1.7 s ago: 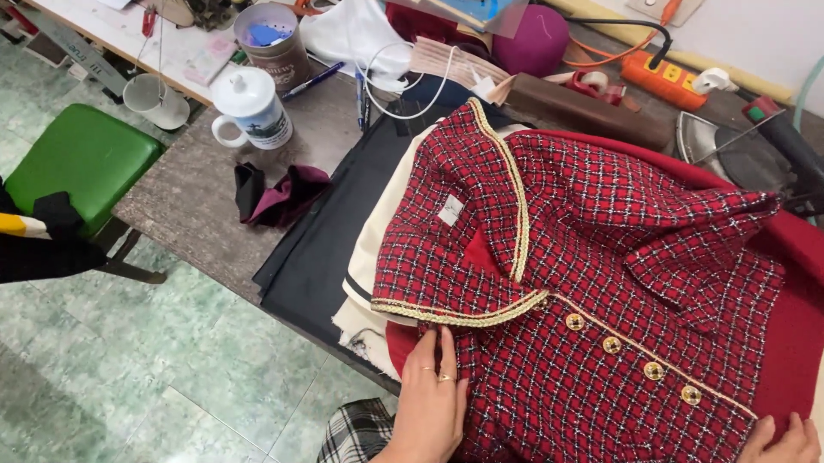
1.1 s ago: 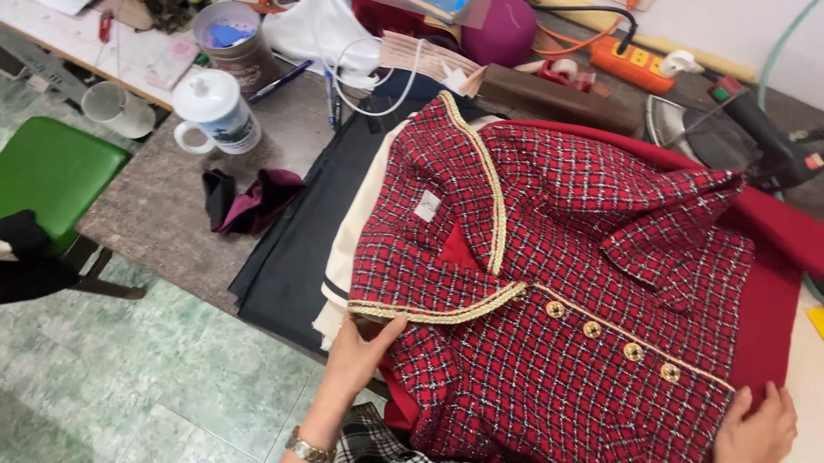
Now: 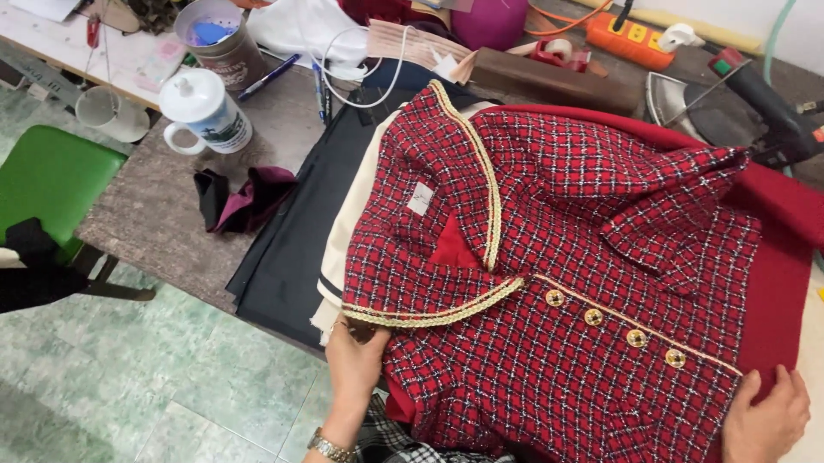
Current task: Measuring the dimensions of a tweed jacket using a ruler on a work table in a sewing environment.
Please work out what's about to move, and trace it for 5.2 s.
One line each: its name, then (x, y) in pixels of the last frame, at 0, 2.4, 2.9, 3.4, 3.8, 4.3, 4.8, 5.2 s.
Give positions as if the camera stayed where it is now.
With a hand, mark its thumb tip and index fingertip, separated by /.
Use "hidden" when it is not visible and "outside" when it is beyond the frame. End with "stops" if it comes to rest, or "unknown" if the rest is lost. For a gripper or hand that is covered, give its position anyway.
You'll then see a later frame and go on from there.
plain red jacket: (778, 309) (764, 372) (779, 298) stops
right hand: (757, 374)/(783, 369) (815, 411)/(815, 403) (769, 347)/(776, 323) (742, 345)/(751, 325) (783, 298)/(783, 296) (750, 282)/(754, 282) stops

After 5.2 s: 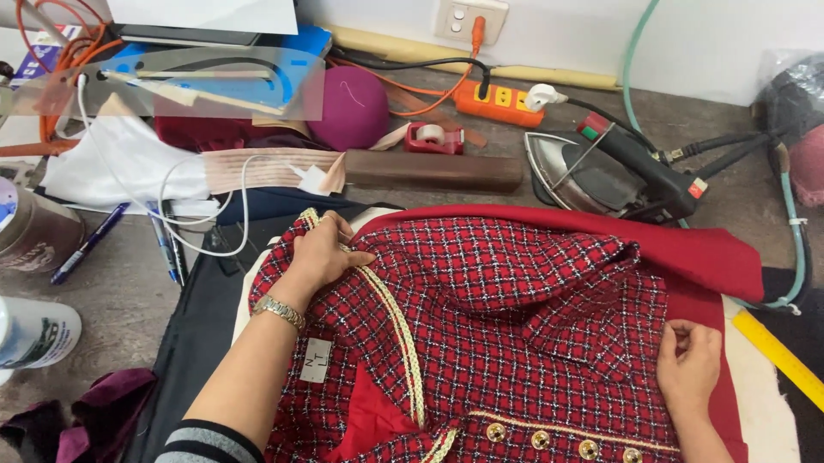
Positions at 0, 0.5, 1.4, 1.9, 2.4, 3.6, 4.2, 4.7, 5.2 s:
red plaid tweed jacket: (476, 399) (474, 391) (451, 367) (450, 365) (449, 365) (445, 370) (445, 383) (476, 403) (476, 403)
plain red jacket: (702, 311) (702, 311) (699, 366) (694, 366) (696, 366) (729, 401) stops
left hand: (375, 258)/(350, 238) (378, 267)/(356, 251) (378, 258)/(353, 246) (378, 256)/(355, 255) (377, 257)/(355, 251) (383, 257)/(356, 250) (382, 265)/(368, 220) (484, 445)/(461, 389) outside/(384, 434)
right hand: (670, 331)/(672, 328) (671, 328)/(673, 323) (726, 312)/(717, 305) (710, 313)/(700, 310) (726, 338)/(701, 324) (696, 365)/(703, 334) (628, 403)/(635, 356) (586, 405)/(599, 356) (585, 402)/(589, 352)

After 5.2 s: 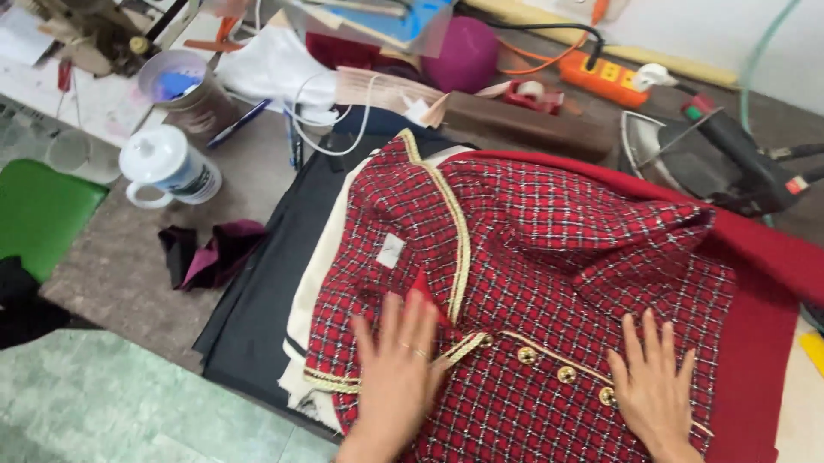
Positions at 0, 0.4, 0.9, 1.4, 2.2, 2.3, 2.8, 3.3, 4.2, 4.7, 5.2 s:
yellow ruler: (815, 351) (815, 351) (815, 351) (815, 351) (815, 351) (815, 351) (815, 351) outside outside outside outside
left hand: (451, 357)/(434, 304) (417, 344)/(401, 292) (578, 431)/(567, 374) outside/(490, 462) (380, 440)/(340, 410) (370, 423)/(338, 400) (562, 450)/(556, 425) outside/(711, 427) (731, 458)/(733, 430) (733, 459)/(748, 440) (737, 459)/(745, 439)
right hand: (612, 354)/(629, 315) (611, 351)/(630, 313) (651, 366)/(655, 327) outside/(806, 421) (679, 445)/(672, 396) (677, 444)/(671, 395) (685, 445)/(676, 396) outside outside outside outside

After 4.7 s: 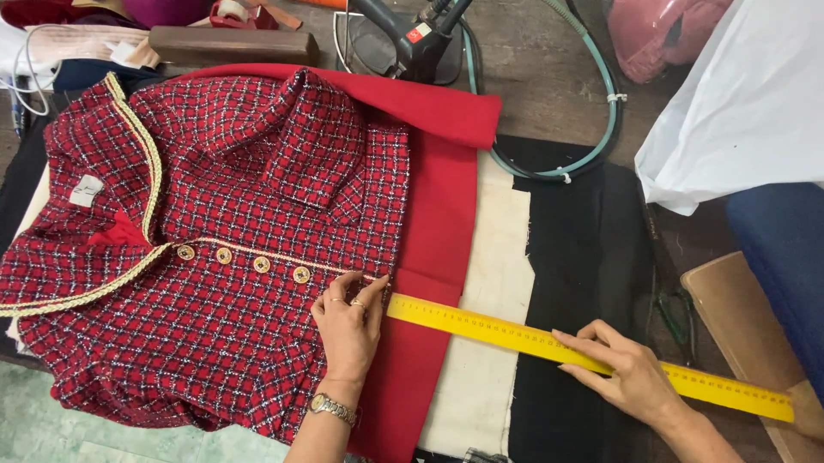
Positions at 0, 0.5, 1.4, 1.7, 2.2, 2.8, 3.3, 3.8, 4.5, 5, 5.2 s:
yellow ruler: (590, 356) (591, 358) (633, 349) (631, 361) (627, 361) (631, 359) (624, 362) (621, 365) (620, 344) stops
left hand: (378, 295)/(384, 275) (384, 295)/(385, 275) (423, 319)/(390, 280) (462, 354)/(406, 294) (420, 336)/(411, 322) (385, 332)/(395, 315) (393, 327)/(390, 314) (399, 331)/(392, 319) (397, 336)/(391, 320) (412, 337)/(388, 298) (401, 335)/(394, 310)
right hand: (568, 373)/(555, 332) (562, 376)/(549, 337) (606, 362)/(606, 320) (602, 372)/(602, 331) (600, 374)/(598, 332) (602, 368)/(601, 327) (597, 374)/(594, 332) (597, 378)/(592, 337) (427, 320)/(415, 286) (407, 287)/(407, 287) (404, 286)/(408, 284)

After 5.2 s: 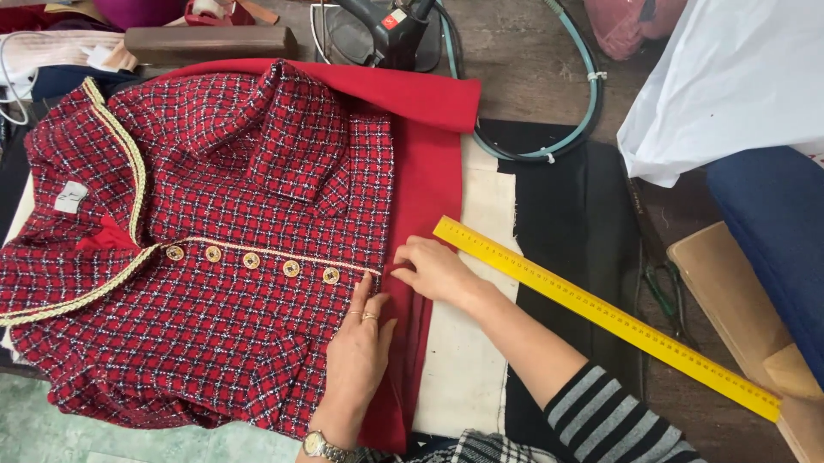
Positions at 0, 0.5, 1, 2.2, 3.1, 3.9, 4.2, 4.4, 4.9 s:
plain red jacket: (420, 225) (421, 231) (409, 240) stops
left hand: (392, 320)/(384, 297) (378, 304)/(372, 281) (379, 295)/(372, 270) (390, 311)/(358, 272) (336, 280)/(339, 270) (373, 329)/(342, 281) (383, 345)/(347, 284) (383, 346)/(352, 282) (385, 343)/(352, 292)
right hand: (393, 272)/(398, 270) (401, 302)/(389, 285) (402, 308)/(391, 287) (500, 282)/(494, 259) (387, 318)/(364, 288) (382, 319)/(362, 289) (378, 318)/(362, 290) (384, 318)/(368, 287) (575, 315)/(584, 287)

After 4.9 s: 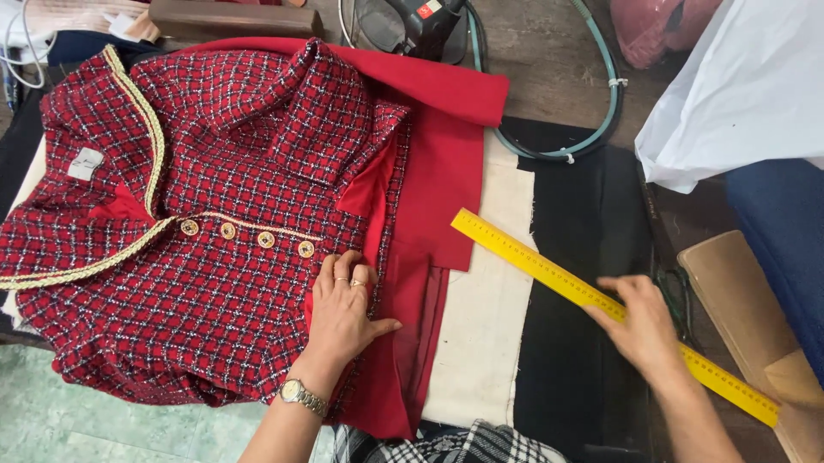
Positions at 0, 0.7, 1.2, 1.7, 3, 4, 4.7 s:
yellow ruler: (618, 316) (564, 342) (589, 353) (599, 333) (602, 330) (600, 355) (597, 352)
left hand: (398, 328)/(369, 276) (399, 328)/(368, 278) (397, 328)/(366, 279) (396, 330)/(376, 272) (396, 329)/(371, 276) (397, 335)/(371, 277) (380, 330)/(370, 284)
right hand: (586, 311)/(596, 285) (558, 342)/(540, 305) (538, 355)/(524, 316) (540, 333)/(527, 309) (544, 336)/(531, 314) (537, 360)/(518, 327) (538, 359)/(518, 328)

